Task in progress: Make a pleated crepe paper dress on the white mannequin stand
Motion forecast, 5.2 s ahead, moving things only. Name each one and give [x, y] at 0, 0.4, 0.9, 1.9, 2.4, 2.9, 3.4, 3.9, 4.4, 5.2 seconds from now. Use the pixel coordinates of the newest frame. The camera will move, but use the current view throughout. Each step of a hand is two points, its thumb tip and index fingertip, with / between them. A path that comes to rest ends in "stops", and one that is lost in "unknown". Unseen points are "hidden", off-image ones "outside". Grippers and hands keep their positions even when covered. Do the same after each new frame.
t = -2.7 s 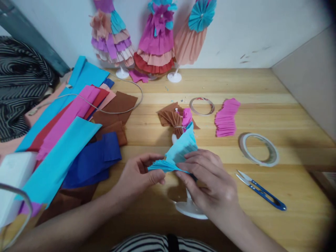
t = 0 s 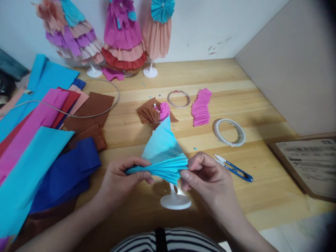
left hand: [152, 174]/[151, 169] [151, 172]/[151, 169] [149, 172]/[151, 167] [151, 174]/[152, 169] [153, 174]/[152, 172] [154, 176]/[154, 169] [155, 181]/[158, 171] [155, 183]/[160, 174] [154, 181]/[156, 174] [155, 179]/[157, 173]
right hand: [180, 171]/[193, 173] [187, 174]/[184, 164] [179, 178]/[177, 172] [177, 177]/[173, 176] [158, 192]/[158, 159] [165, 178]/[159, 169] [167, 180]/[161, 171] [168, 179]/[160, 178] [174, 188]/[169, 170] [169, 180]/[164, 168]

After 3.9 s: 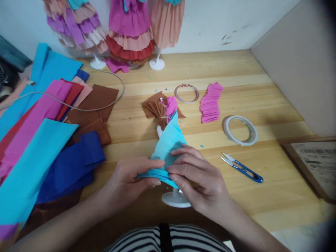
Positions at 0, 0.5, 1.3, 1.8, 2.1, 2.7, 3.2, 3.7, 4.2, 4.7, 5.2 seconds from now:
left hand: [160, 180]/[166, 171] [159, 178]/[162, 171] [161, 176]/[162, 170] [163, 182]/[162, 168] [161, 181]/[163, 175] [161, 180]/[165, 176] [160, 178]/[163, 177] [159, 176]/[161, 175] [159, 175]/[159, 175] [154, 169]/[155, 168] [155, 167]/[152, 165]
right hand: [174, 176]/[167, 175] [182, 187]/[177, 168] [175, 177]/[170, 165] [174, 177]/[170, 173] [175, 176]/[169, 173] [182, 174]/[177, 171] [182, 175]/[179, 174] [183, 174]/[187, 180] [182, 175]/[191, 185] [182, 174]/[182, 169] [180, 169]/[183, 175]

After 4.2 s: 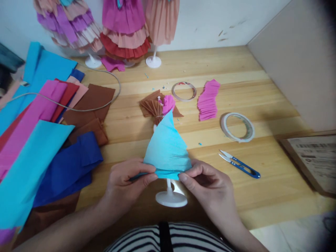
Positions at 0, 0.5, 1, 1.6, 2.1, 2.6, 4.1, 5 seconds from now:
turquoise pleated crepe paper: [167, 152] [165, 149] [164, 148] [164, 149] [165, 150] [162, 146] [164, 144] [166, 143]
left hand: [156, 175]/[157, 174] [151, 168]/[152, 167] [152, 167]/[149, 164] [152, 166]/[150, 167] [152, 165]/[153, 160] [152, 158]/[149, 156] [154, 155]/[152, 151] [154, 157]/[155, 155]
right hand: [180, 174]/[188, 183] [180, 172]/[179, 168] [178, 167]/[181, 174] [176, 168]/[182, 176] [178, 170]/[180, 167] [185, 161]/[180, 156] [179, 156]/[186, 165] [178, 160]/[185, 170]

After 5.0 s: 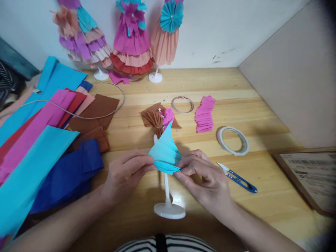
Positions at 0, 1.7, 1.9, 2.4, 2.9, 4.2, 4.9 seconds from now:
turquoise pleated crepe paper: [165, 153] [163, 154] [163, 154] [164, 155] [160, 158] [164, 156] [163, 153]
left hand: [154, 166]/[155, 164] [152, 166]/[150, 173] [152, 166]/[149, 173] [153, 166]/[149, 174] [146, 161]/[150, 162] [147, 160]/[152, 166] [147, 159]/[150, 164]
right hand: [177, 170]/[184, 181] [170, 169]/[170, 173] [168, 169]/[166, 168] [172, 174]/[174, 179] [163, 176]/[161, 169] [177, 173]/[177, 183] [175, 169]/[168, 164]

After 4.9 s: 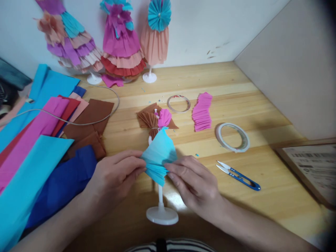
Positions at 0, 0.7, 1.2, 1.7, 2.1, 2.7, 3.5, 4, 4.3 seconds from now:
turquoise pleated crepe paper: [159, 157] [159, 157] [156, 154] [158, 150] [158, 150] [152, 140] [188, 127] [180, 135] [167, 135]
white mannequin stand with brown and pink bodice: [160, 190] [160, 190] [160, 190] [160, 190] [160, 190] [160, 190] [157, 160] [155, 163] [153, 165]
brown pleated crepe paper piece: hidden hidden hidden hidden hidden [140, 113] [136, 113] [129, 124] [126, 127]
left hand: [142, 165]/[146, 169] [140, 164]/[151, 161] [134, 165]/[148, 162] [141, 168]/[153, 172] [145, 165]/[153, 160] [134, 146]/[138, 153] [164, 184]/[159, 187] [170, 183]/[163, 188] [177, 183]/[165, 186]
right hand: [173, 173]/[164, 168] [166, 170]/[164, 174] [165, 181]/[160, 163] [154, 169]/[153, 171] [155, 167]/[154, 170] [162, 150]/[165, 158] [196, 119]/[199, 125] [184, 130]/[187, 135] [171, 135]/[175, 137]

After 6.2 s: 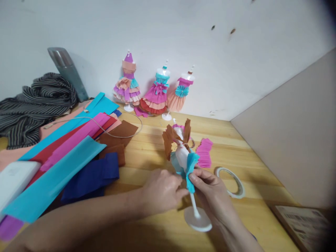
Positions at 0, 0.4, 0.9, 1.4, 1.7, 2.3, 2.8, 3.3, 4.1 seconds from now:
turquoise pleated crepe paper: [190, 168] [188, 167] [191, 167] [187, 166] [182, 163] [175, 169] [202, 161] [180, 148] [177, 153]
white mannequin stand with brown and pink bodice: hidden [183, 158] [183, 158] [183, 158] [183, 158] [177, 184] [184, 175] [187, 178] [193, 185]
brown pleated crepe paper piece: hidden [172, 137] [148, 125] [134, 122] stops
right hand: [189, 175]/[190, 176] [189, 174]/[190, 175] [190, 173]/[191, 175] [186, 171]/[187, 174] [182, 170]/[183, 172] [180, 179]/[181, 182] [202, 169]/[205, 174] [187, 162]/[192, 174] [188, 165]/[191, 179]

